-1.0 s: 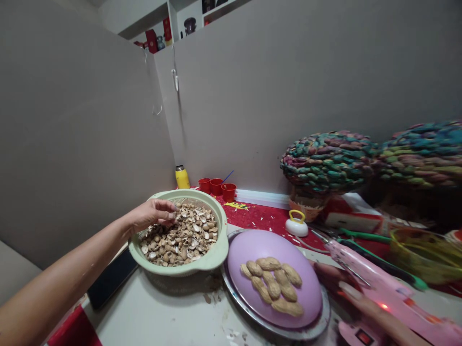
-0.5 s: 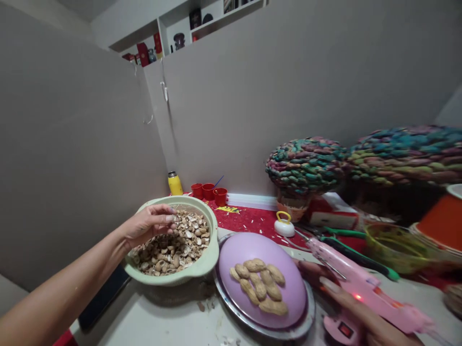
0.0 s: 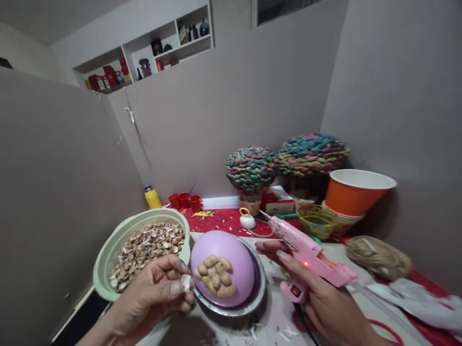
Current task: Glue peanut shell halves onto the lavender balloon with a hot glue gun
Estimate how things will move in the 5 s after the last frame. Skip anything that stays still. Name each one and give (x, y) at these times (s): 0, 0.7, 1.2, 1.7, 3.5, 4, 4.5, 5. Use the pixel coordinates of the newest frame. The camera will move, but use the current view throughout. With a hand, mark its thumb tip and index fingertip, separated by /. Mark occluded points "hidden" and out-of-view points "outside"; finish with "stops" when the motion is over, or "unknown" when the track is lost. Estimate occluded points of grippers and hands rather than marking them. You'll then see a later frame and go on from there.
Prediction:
pink hot glue gun: (309, 254) (317, 306) (304, 309) (307, 327) (318, 319) (303, 272) (293, 242) (287, 248)
peanut shell half: (186, 283) (269, 326) (266, 338) outside (240, 316) (270, 344) hidden hidden
left hand: (186, 284)/(186, 271) (273, 336)/(259, 313) outside/(258, 327) outside/(260, 341) (245, 324)/(220, 289) (268, 337)/(246, 311) (183, 316)/(170, 279) (204, 316)/(195, 273)
right hand: (281, 253)/(268, 252) (276, 321)/(266, 329) (270, 331)/(268, 335) outside (273, 329)/(268, 328) unknown

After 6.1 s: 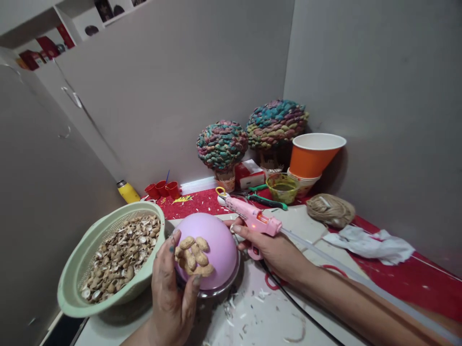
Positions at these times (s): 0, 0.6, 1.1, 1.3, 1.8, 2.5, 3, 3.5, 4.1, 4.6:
pink hot glue gun: (253, 217) (249, 215) (253, 226) (250, 220) (249, 225) (268, 251) (267, 285) (259, 307) (251, 308) (251, 333)
lavender balloon with peanut shells: hidden (201, 251) (200, 259) (197, 254) (198, 260) (199, 256) (195, 250) stops
peanut shell half: hidden hidden hidden hidden hidden hidden (227, 316) (225, 345) outside outside
right hand: (232, 225)/(227, 223) (231, 228)/(230, 231) (231, 231)/(229, 231) (232, 231)/(231, 232) (230, 230)/(229, 232) (237, 263)/(238, 269) (227, 309)/(243, 313) outside/(228, 345) (230, 340)/outside outside/(252, 332)

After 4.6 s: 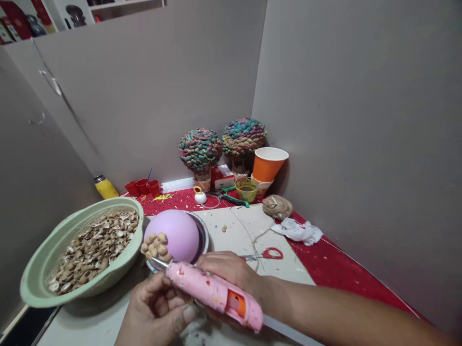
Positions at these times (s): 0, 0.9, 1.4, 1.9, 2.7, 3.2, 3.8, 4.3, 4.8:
pink hot glue gun: (211, 292) (215, 290) (216, 274) (217, 261) (197, 259) (203, 267) (217, 290) (200, 305) (197, 304)
peanut shell half: (196, 307) (191, 301) (179, 297) (167, 294) (186, 286) (189, 291) (142, 296) (145, 287) (149, 286)
left hand: (196, 308)/(190, 286) (192, 297)/(190, 289) unknown

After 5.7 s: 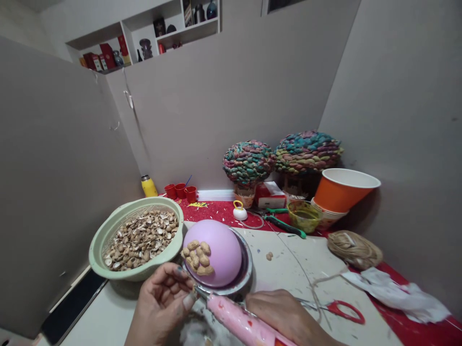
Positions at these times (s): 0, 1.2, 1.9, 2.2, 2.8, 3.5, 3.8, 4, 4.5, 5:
pink hot glue gun: (244, 325) (252, 331) (250, 337) (250, 336) (248, 336) (252, 331) (285, 312) (283, 291) (280, 258) (278, 253)
peanut shell half: (194, 291) (192, 291) (190, 287) (192, 288) (192, 287) (189, 284) (173, 281) (164, 278) (160, 277) (180, 266)
left hand: (195, 294)/(183, 278) (191, 290)/(183, 271) (188, 288)/(181, 269) (192, 290)/(183, 269) (192, 290)/(183, 264) (188, 285)/(180, 261) (172, 282)/(163, 254) (160, 281)/(154, 253) (159, 280)/(155, 269) (183, 266)/(174, 267)
right hand: (249, 330)/(271, 339) outside outside outside (235, 344)/outside (231, 343)/outside (256, 309)/(268, 313) unknown

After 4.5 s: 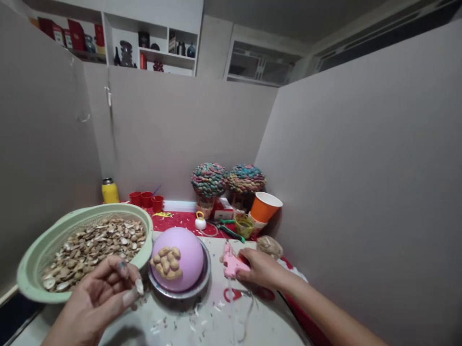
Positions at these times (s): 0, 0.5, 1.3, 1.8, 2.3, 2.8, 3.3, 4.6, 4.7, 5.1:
pink hot glue gun: (232, 262) (232, 258) (231, 249) (231, 249) (231, 249) (231, 249) (231, 249) (231, 249) (231, 249) hidden
lavender balloon with peanut shells: (178, 259) (178, 259) (184, 262) (184, 263) (185, 262) (186, 263) stops
peanut shell half: (139, 286) (158, 272) (173, 257) (176, 254) (177, 251) (177, 253) (170, 254) stops
left hand: (141, 288)/(132, 279) (161, 273)/(152, 275) (170, 259)/(173, 259) (174, 258)/(180, 253) (173, 259)/(178, 255) (175, 256)/(180, 254) (165, 258)/(169, 254) (184, 277)/(172, 239) (184, 278)/(174, 240) (187, 281)/(176, 243)
right hand: (239, 273)/(243, 268) (184, 246)/(175, 230) (177, 238)/(169, 235) (177, 238)/(170, 234) (178, 239)/(170, 234) (181, 240)/(172, 234) (180, 249)/(172, 235) (185, 248)/(177, 231) (188, 246)/(181, 228) (188, 258)/(182, 263)

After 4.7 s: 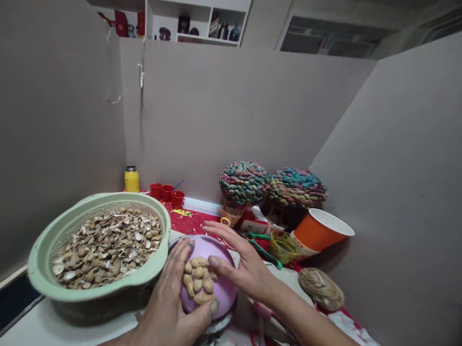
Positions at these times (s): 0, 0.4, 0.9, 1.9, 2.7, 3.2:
pink hot glue gun: (263, 308) hidden hidden (262, 292) (340, 273) (256, 234)
left hand: (199, 296)/(191, 246) (202, 302)/(194, 251) (207, 309)/(198, 255) (198, 298)/(184, 247) (193, 289)/(177, 247) (200, 284)/(178, 242)
right hand: (209, 260)/(202, 234) (210, 280)/(201, 285) (206, 285)/(198, 282) (307, 344)/(278, 312) (344, 318)/(325, 281) (244, 241)/(233, 228)

